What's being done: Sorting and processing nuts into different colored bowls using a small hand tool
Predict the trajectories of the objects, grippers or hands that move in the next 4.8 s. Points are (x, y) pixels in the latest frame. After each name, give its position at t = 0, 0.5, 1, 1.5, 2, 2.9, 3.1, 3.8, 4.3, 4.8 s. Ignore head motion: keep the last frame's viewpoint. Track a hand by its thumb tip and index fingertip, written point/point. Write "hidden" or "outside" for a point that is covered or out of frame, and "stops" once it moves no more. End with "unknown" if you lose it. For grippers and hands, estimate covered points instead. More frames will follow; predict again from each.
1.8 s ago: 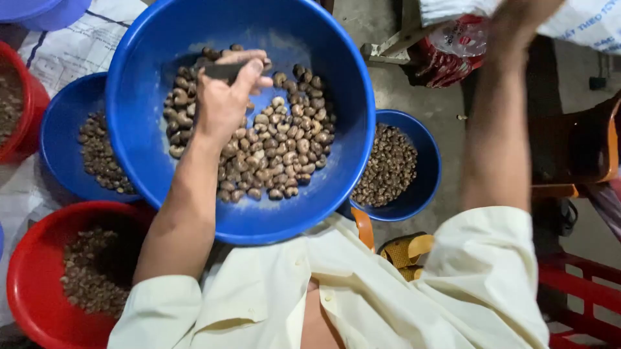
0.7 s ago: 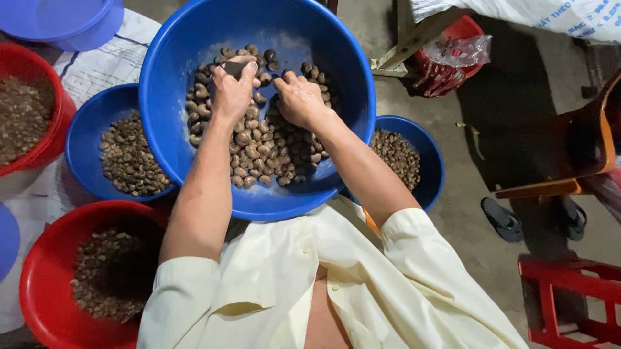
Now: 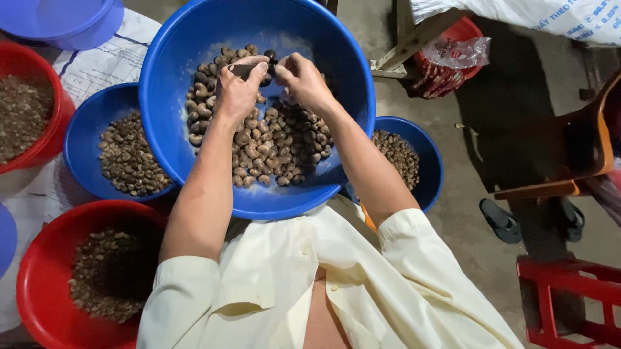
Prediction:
small dark knife: (244, 70) (243, 69) (233, 65) (231, 63) (232, 63) (232, 65) (231, 65) (233, 65) (241, 69) (243, 70)
brown cashew nut: (278, 69) (273, 63) (268, 60) (268, 58) (269, 61) (271, 58) (271, 60) (272, 61) (274, 73) (272, 71)
right hand: (275, 69)/(283, 74) (274, 58)/(275, 61) (272, 59)/(267, 57) (272, 59)/(267, 56) (270, 66)/(272, 58) (271, 64)/(269, 55) (271, 65)/(269, 57) (270, 67)/(270, 58) (267, 75)/(273, 66) (267, 78)/(274, 67)

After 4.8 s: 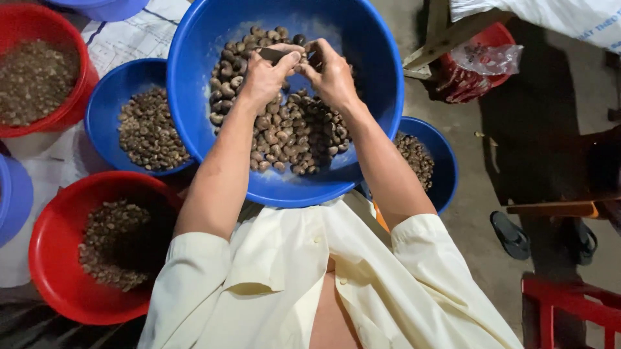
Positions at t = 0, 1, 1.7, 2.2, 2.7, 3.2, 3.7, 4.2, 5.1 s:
left hand: (296, 54)/(302, 51) (306, 60)/(311, 58) (300, 60)/(302, 57) (303, 62)/(305, 59) (303, 62)/(305, 59) (302, 64)/(303, 59) (298, 56)/(299, 51) (289, 45)/(293, 45) (291, 41)/(294, 38)
right hand: (296, 66)/(305, 55) (303, 67)/(312, 51) (299, 71)/(310, 61) (302, 72)/(311, 61) (304, 74)/(312, 65) (302, 78)/(311, 65) (304, 76)/(311, 59) (408, 67)/(416, 53) (318, 51)/(327, 36)

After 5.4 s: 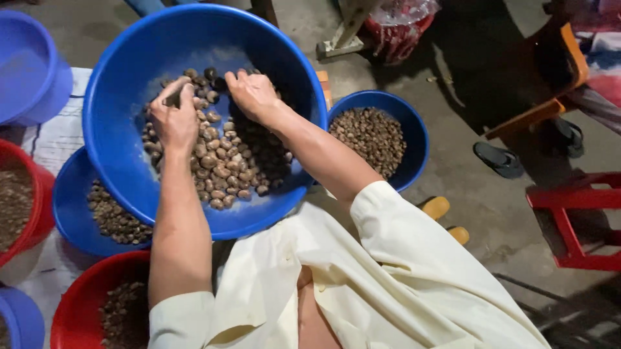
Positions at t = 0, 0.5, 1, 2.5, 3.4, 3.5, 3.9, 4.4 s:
right hand: (236, 86)/(235, 82) (207, 88)/(204, 75) (203, 97)/(202, 76) (205, 99)/(204, 82) (210, 99)/(203, 82) (207, 98)/(204, 85) (200, 91)/(198, 87) (200, 83)/(199, 85)

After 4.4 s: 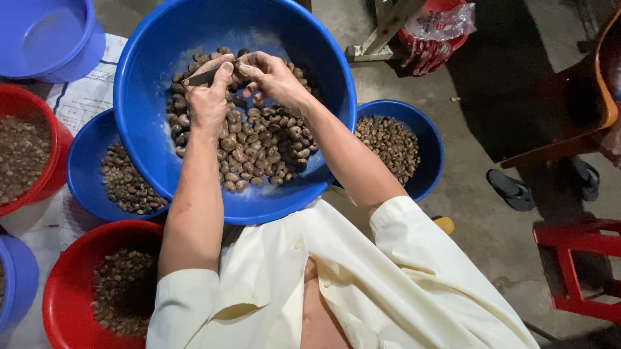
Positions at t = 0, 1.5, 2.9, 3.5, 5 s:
small dark knife: (205, 78) (209, 76) (199, 69) (203, 65) (208, 74)
right hand: (240, 65)/(238, 67) (238, 65)/(237, 59) (311, 30)/(309, 17) (375, 94)/(375, 99) (243, 68)/(239, 58)

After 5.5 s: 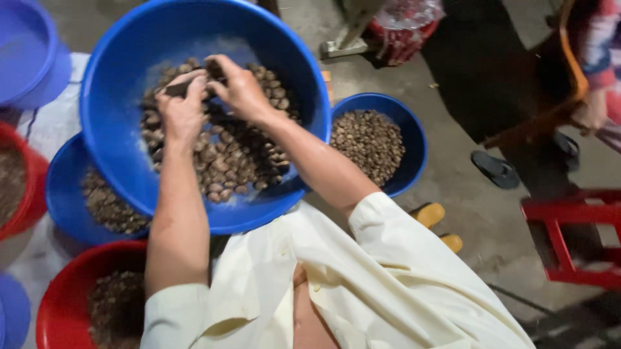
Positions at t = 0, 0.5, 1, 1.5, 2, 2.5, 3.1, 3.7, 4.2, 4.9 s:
small dark knife: (178, 89) (169, 84) (168, 84) (171, 85) (163, 84) (164, 84) (158, 72) (167, 91) (146, 91) (163, 95)
brown cashew nut: (210, 80) (205, 72) (203, 73) (205, 71) (198, 68) (211, 47) hidden hidden hidden hidden
left hand: (202, 78)/(204, 72) (194, 72)/(196, 67) (192, 70)/(195, 65) (194, 70)/(197, 66) (187, 68)/(190, 60) (184, 67)/(187, 61) (178, 62)/(164, 64) (177, 78)/(178, 72) (155, 72)/(155, 64) (173, 79)/(172, 74)
right hand: (210, 84)/(206, 61) (210, 78)/(203, 57) (210, 79)/(200, 55) (209, 64)/(204, 66) (202, 65)/(203, 63) (211, 47)/(215, 49) (364, 94)/(368, 102) (364, 84)/(367, 81) (204, 100)/(184, 89) (207, 119)/(199, 104)

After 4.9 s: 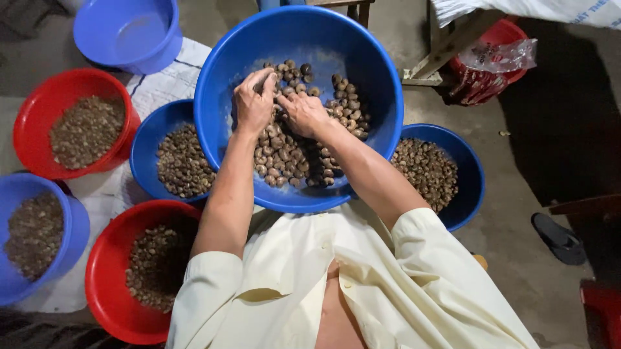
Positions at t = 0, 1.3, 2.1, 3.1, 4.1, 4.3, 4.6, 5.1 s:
brown cashew nut: hidden (289, 82) (288, 76) (288, 73) (289, 71) (302, 60) hidden hidden
left hand: (272, 74)/(272, 69) (285, 71)/(286, 69) (280, 72)/(284, 69) (280, 71)/(286, 66) (280, 69)/(287, 65) (275, 67)/(279, 61) (271, 66)/(277, 68) (268, 65)/(271, 58)
right hand: (284, 114)/(281, 101) (286, 82)/(289, 75) (288, 81)/(291, 75) (290, 71)/(284, 67) (287, 73)/(282, 65) (298, 63)/(295, 57) (380, 47)/(379, 41) (422, 126)/(423, 133)

